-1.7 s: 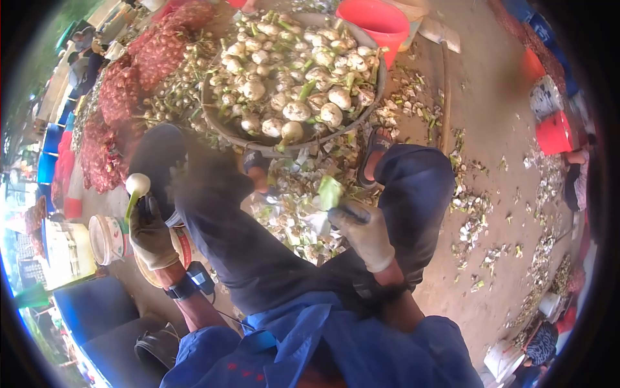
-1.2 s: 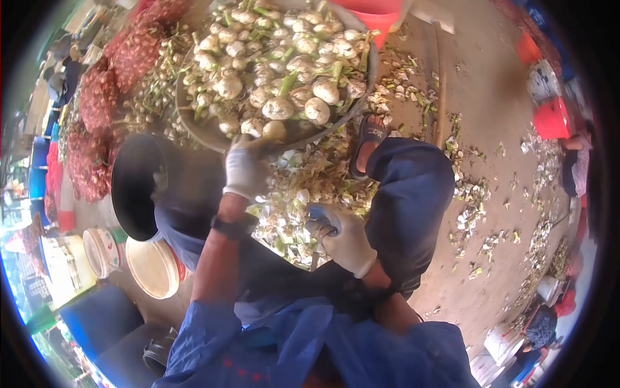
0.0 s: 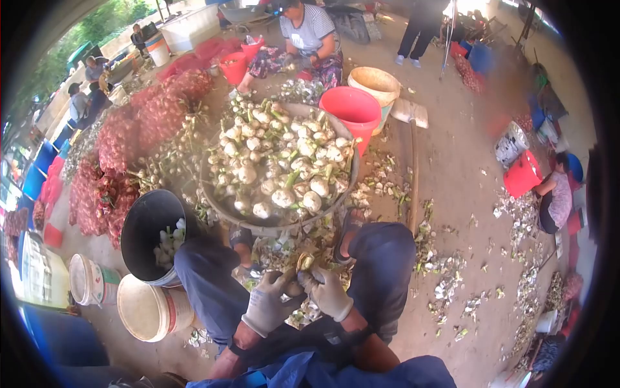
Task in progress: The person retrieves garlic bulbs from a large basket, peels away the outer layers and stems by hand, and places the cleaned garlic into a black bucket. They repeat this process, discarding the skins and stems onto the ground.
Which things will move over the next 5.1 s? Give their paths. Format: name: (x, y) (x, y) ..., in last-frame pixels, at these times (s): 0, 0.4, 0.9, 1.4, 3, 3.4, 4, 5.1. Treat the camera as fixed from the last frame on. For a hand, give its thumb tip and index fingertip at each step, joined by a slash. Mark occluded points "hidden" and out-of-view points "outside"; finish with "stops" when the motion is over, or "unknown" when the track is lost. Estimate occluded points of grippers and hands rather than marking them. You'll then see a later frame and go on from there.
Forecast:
garlic bulb with green stem: (295, 282) (293, 287) (298, 283) (293, 285) (278, 279) (236, 269) hidden hidden
garlic bulb with green stem: (262, 209) (262, 209) (262, 209) (262, 209) (262, 209) (262, 209) (262, 209) (292, 287)
left hand: (302, 298)/(294, 270) (297, 304)/(295, 276) (278, 283)/(300, 280) (285, 279)/(295, 276) (269, 277)/(275, 278) (226, 277)/(224, 267) (248, 223)/(240, 213) (302, 295)/(294, 270)
right hand: (301, 274)/(300, 274) (311, 285)/(309, 276) (315, 282)/(313, 270) (333, 292)/(323, 279) (293, 282)/(296, 277) (295, 282)/(293, 280) (292, 279)/(290, 278) (301, 275)/(299, 277)

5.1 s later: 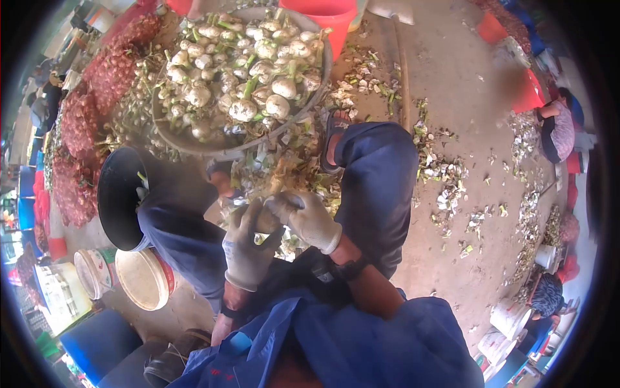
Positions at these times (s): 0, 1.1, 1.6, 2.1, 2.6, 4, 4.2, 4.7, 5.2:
garlic bulb with green stem: (266, 218) (268, 229) (270, 227) (260, 215) (251, 226) (174, 212) (197, 225) (238, 225) (236, 226)
garlic skin with green stalk: hidden hidden hidden hidden (290, 235) (303, 256) hidden hidden hidden
left hand: (277, 229)/(259, 200) (281, 247)/(266, 205) (279, 242)/(264, 206) (242, 217)/(269, 202) (227, 203)/(260, 204) (170, 211)/(177, 196) (202, 223)/(186, 216) (211, 231)/(209, 210) (201, 230)/(213, 215)
right hand: (271, 204)/(271, 205) (291, 216)/(283, 205) (288, 219)/(281, 208) (285, 215)/(280, 194) (296, 242)/(285, 217) (333, 232)/(308, 215) (270, 246)/(268, 225) (249, 228)/(245, 200) (253, 238)/(251, 210)

